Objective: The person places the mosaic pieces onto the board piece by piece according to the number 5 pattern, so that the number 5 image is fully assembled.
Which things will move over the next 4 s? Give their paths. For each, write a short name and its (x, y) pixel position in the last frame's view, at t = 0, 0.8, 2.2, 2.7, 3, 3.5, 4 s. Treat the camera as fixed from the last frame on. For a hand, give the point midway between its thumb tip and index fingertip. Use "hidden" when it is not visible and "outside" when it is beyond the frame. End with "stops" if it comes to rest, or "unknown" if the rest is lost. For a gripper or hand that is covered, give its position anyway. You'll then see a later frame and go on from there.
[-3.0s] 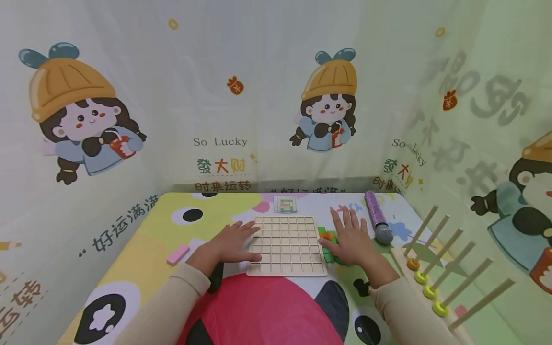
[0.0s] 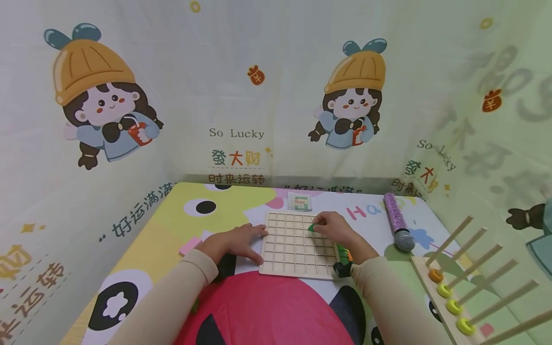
dark green rounded mosaic tile: (311, 228) (290, 224) stops
orange mosaic tile: hidden hidden hidden (346, 236) (347, 236) (343, 236) (323, 233)
right hand: (313, 229) (291, 222) (337, 230) (348, 239) (347, 239) (345, 237) (325, 235)

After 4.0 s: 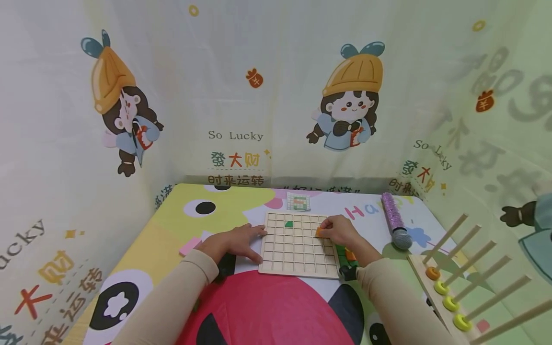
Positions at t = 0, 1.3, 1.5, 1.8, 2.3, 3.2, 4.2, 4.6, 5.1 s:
orange mosaic tile: (319, 233) (287, 229) stops
orange mosaic tile: (350, 249) (350, 249) (350, 249) (350, 249) (350, 249) (350, 249) (341, 239) (329, 236) (300, 234)
right hand: (321, 234) (288, 230) (288, 231) (288, 232) (310, 228) (340, 239) (342, 241) (329, 238) (300, 237)

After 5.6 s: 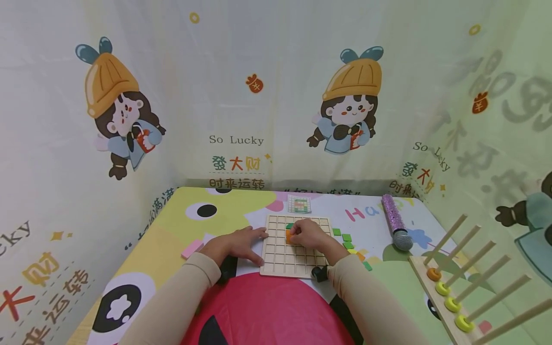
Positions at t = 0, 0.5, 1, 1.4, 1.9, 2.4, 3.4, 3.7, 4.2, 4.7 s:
orange mosaic tile: hidden hidden hidden hidden hidden (354, 259) (334, 249) (317, 243) (300, 241) (299, 242)
right hand: (291, 241) (290, 242) (293, 244) (312, 246) (348, 256) (356, 263) (336, 251) (320, 245) (303, 242) (301, 243)

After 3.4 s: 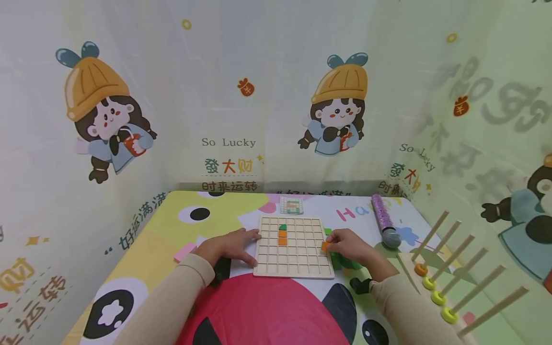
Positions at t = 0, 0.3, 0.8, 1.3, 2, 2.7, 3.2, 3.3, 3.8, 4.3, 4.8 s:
orange mosaic tile: (325, 247) (309, 242) (293, 241) stops
orange mosaic tile: hidden hidden hidden hidden hidden hidden (349, 254) (349, 254) (349, 254) (346, 245) (327, 242)
right hand: (327, 250) (311, 244) (295, 242) (293, 243) (305, 243) (337, 249) (350, 257) (350, 258) (352, 260) (348, 247) (329, 243)

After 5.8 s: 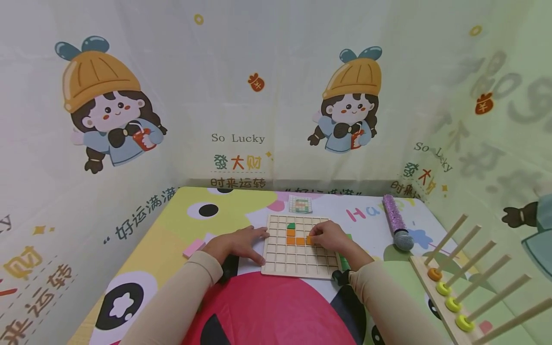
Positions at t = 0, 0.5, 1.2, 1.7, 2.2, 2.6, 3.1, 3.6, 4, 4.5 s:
light green square mosaic tile: (338, 232) (338, 232) (338, 232) (338, 232) (337, 232) (337, 231) (329, 226) (311, 227) (301, 226) (298, 226)
right hand: (311, 241) (311, 242) (325, 232) (339, 230) (339, 235) (341, 235) (331, 228) (313, 228) (303, 226) (301, 226)

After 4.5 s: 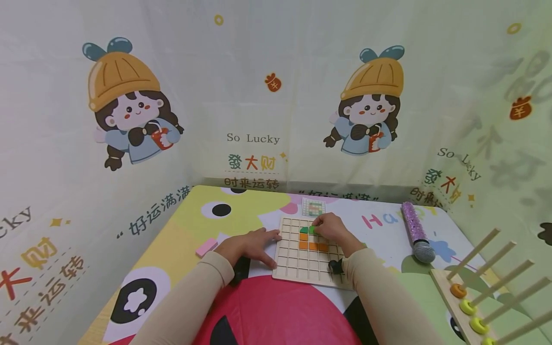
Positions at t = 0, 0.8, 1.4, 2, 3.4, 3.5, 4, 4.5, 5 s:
light green square mosaic tile: hidden hidden hidden (362, 246) (340, 236) (337, 234) (324, 231) stops
right hand: (314, 231) (327, 231) (352, 237) (365, 252) (343, 236) (340, 235) (327, 231) stops

